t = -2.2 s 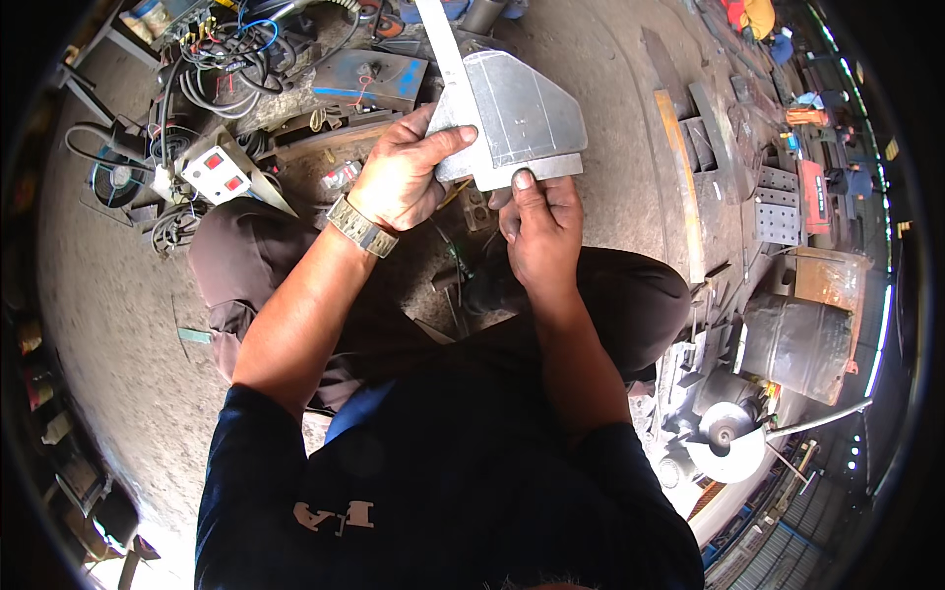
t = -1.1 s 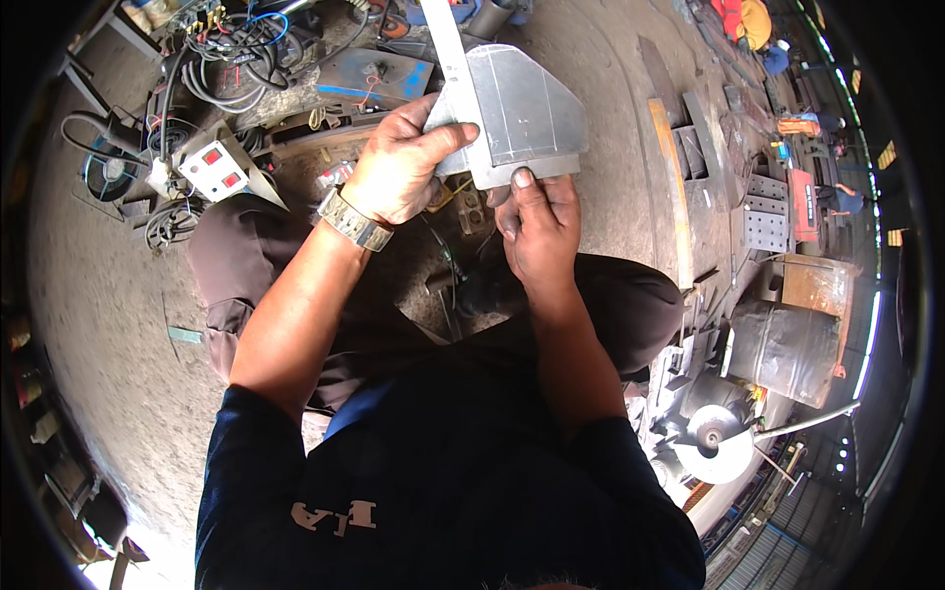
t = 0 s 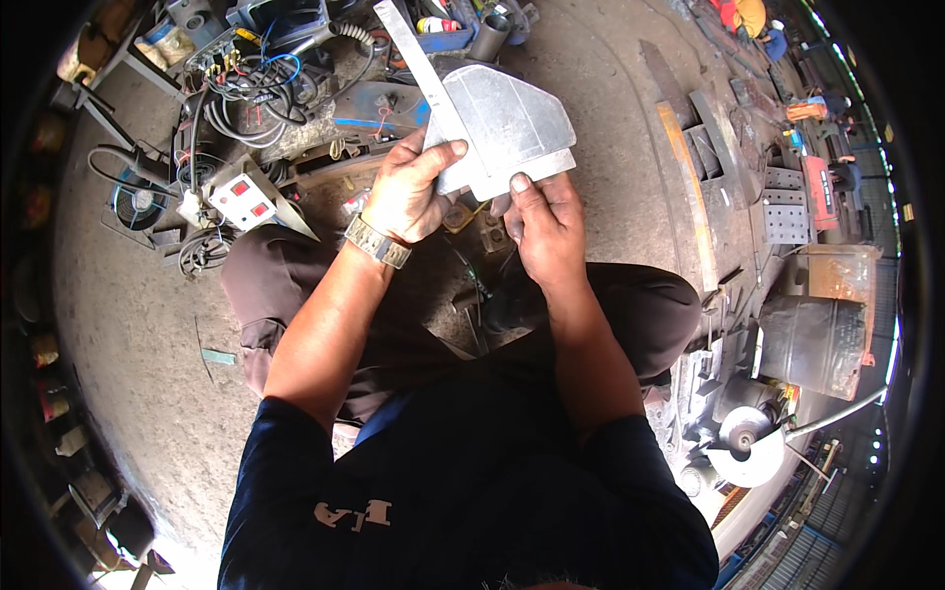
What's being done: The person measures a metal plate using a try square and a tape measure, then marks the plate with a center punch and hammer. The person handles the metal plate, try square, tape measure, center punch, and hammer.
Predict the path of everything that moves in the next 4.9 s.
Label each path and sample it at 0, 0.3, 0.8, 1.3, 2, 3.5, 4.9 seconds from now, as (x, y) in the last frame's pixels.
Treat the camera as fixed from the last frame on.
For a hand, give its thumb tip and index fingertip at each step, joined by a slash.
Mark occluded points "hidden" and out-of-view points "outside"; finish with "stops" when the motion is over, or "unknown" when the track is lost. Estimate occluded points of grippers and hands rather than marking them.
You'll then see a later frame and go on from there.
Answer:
grey metal plate with scribed lines: (499, 122) (500, 121) (502, 122) (498, 123) (494, 125) (483, 143) (485, 131)
small white marking chalk: hidden hidden hidden hidden hidden (546, 206) (483, 163)
left hand: (458, 148)/(466, 122) (457, 146)/(468, 122) (458, 147)/(468, 123) (459, 149)/(465, 127) (456, 151)/(458, 124) (456, 157)/(458, 139) (461, 159)/(458, 144)
right hand: (517, 175)/(508, 155) (518, 174)/(508, 156) (522, 174)/(511, 159) (516, 178)/(504, 164) (512, 180)/(499, 163) (553, 208)/(559, 181) (485, 175)/(500, 166)

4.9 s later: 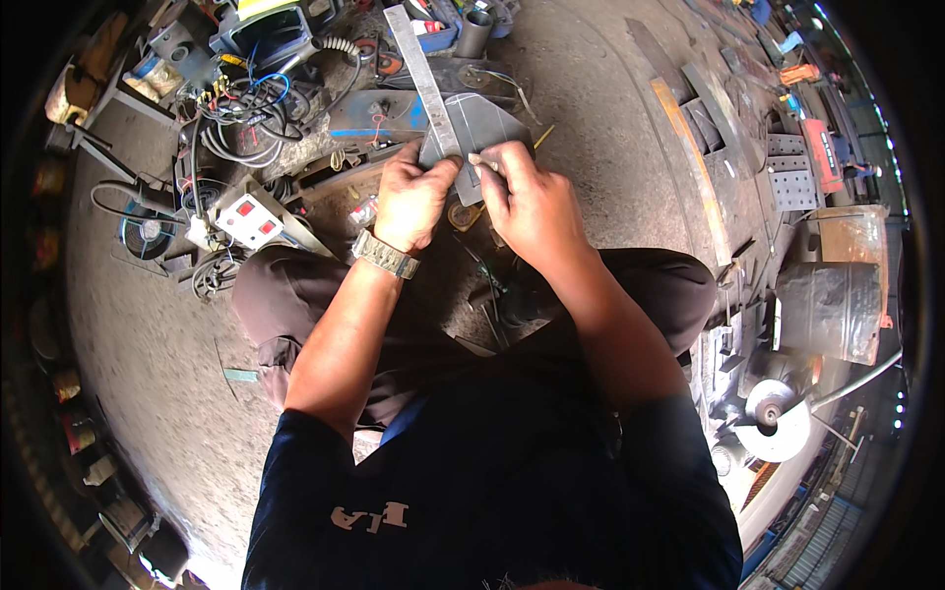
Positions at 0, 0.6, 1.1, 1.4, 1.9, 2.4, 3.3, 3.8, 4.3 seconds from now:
grey metal plate with scribed lines: (478, 127) (475, 122) (477, 131) (478, 130) (475, 120) (467, 114) (486, 139) (484, 150) (478, 167)
steel try square: (442, 125) (444, 123) (445, 126) (433, 126) (425, 126) (416, 122) (457, 131) (452, 145) (449, 155)
small white marking chalk: (478, 159) (466, 153) (476, 180) (523, 173) (519, 216) (518, 191) hidden hidden hidden
left hand: (457, 158)/(453, 143) (455, 160)/(453, 147) (456, 154)/(455, 140) (450, 151)/(451, 130) (440, 149)/(447, 124) (431, 144)/(440, 115) (455, 144)/(451, 121) (463, 152)/(459, 133) (461, 164)/(459, 150)
right hand: (482, 171)/(496, 161) (472, 168)/(486, 160) (481, 198)/(497, 192) (532, 191)/(544, 178) (519, 228)/(530, 213) (530, 199)/(524, 187) (559, 157)/(540, 156) (553, 157)/(539, 158) (536, 171)/(526, 174)

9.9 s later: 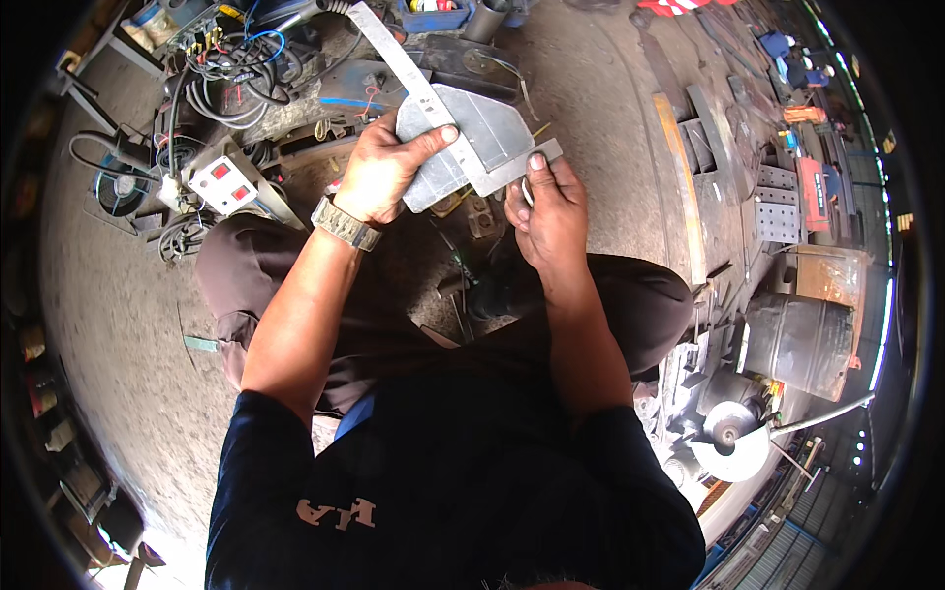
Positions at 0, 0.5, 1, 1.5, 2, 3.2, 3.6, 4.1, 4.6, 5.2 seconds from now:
grey metal plate with scribed lines: (468, 134) (467, 132) (467, 133) (463, 135) (462, 135) (459, 136) (463, 132) (452, 133) (449, 130) (464, 134)
steel try square: (442, 121) (440, 116) (437, 116) (436, 117) (433, 115) (432, 116) (434, 117) (424, 114) (425, 109) (438, 119)
left hand: (452, 134)/(448, 118) (452, 130)/(447, 113) (451, 131)/(446, 113) (448, 130)/(443, 114) (448, 130)/(442, 112) (446, 130)/(440, 111) (448, 132)/(443, 112) (437, 129)/(434, 110) (435, 125)/(430, 108) (448, 129)/(447, 117)

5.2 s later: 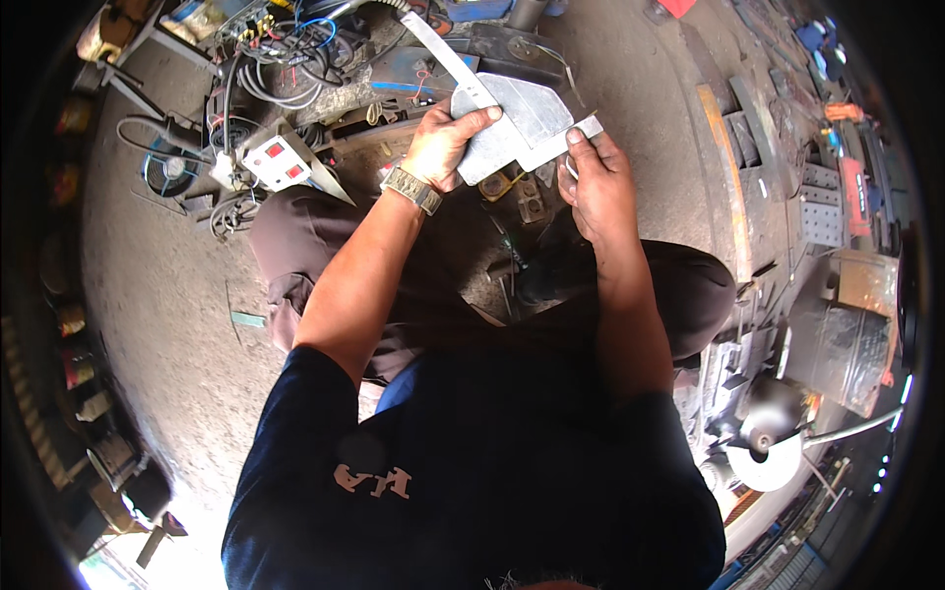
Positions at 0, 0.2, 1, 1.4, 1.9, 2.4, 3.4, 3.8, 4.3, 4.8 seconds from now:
grey metal plate with scribed lines: (511, 118) (511, 120) (502, 108) (501, 106) (497, 107) (498, 109) (499, 114) (494, 111) stops
steel try square: (486, 103) (487, 108) (471, 93) (468, 92) (470, 91) (469, 91) (468, 92) (465, 87) stops
small white marking chalk: (570, 168) (568, 165) (560, 143) (559, 142) (558, 143) (559, 145) (558, 151) (562, 151) stops
left hand: (496, 113)/(494, 102) (497, 115)/(495, 106) (483, 101)/(485, 95) (481, 99)/(481, 90) (481, 100)/(480, 90) (482, 100)/(482, 91) (483, 104)/(480, 89) (481, 103)/(477, 88) (481, 106)/(477, 86) (478, 103)/(472, 82)
right hand: (570, 131)/(559, 134) (567, 130)/(559, 133) (558, 110)/(550, 116) (557, 106)/(547, 111) (556, 104)/(543, 110) (556, 109)/(548, 117) (559, 116)/(546, 119) (558, 114)/(550, 113) (562, 125)/(558, 125) (561, 118)/(556, 118)

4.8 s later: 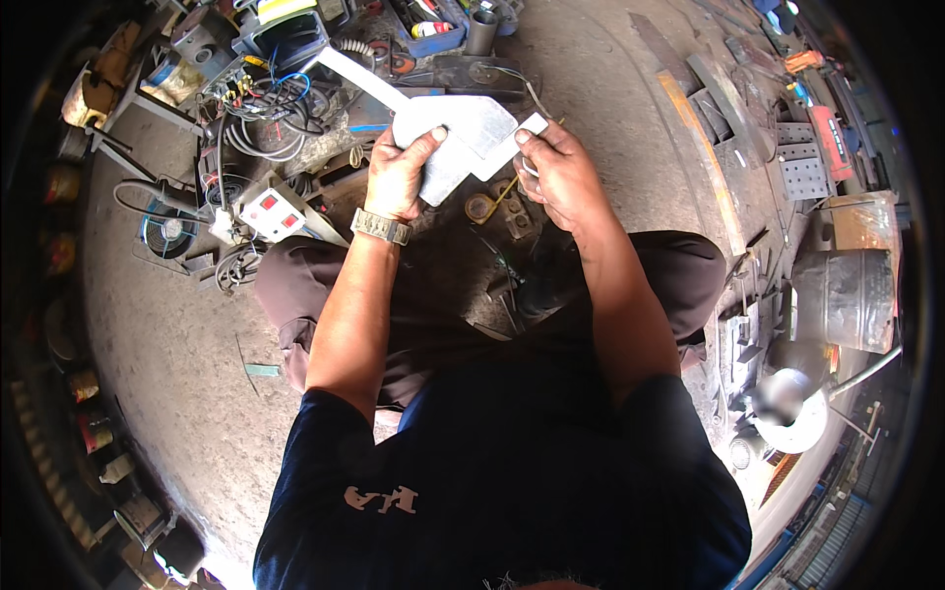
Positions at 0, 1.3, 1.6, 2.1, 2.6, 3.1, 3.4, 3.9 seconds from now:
grey metal plate with scribed lines: (453, 137) (480, 148) (476, 148) (474, 149) (474, 147) (475, 144) (476, 143) hidden
steel try square: (422, 119) (454, 137) stops
left hand: (440, 135)/(433, 116) (465, 145)/(462, 136) stops
right hand: (517, 134)/(512, 135) (532, 150)/(530, 156) stops

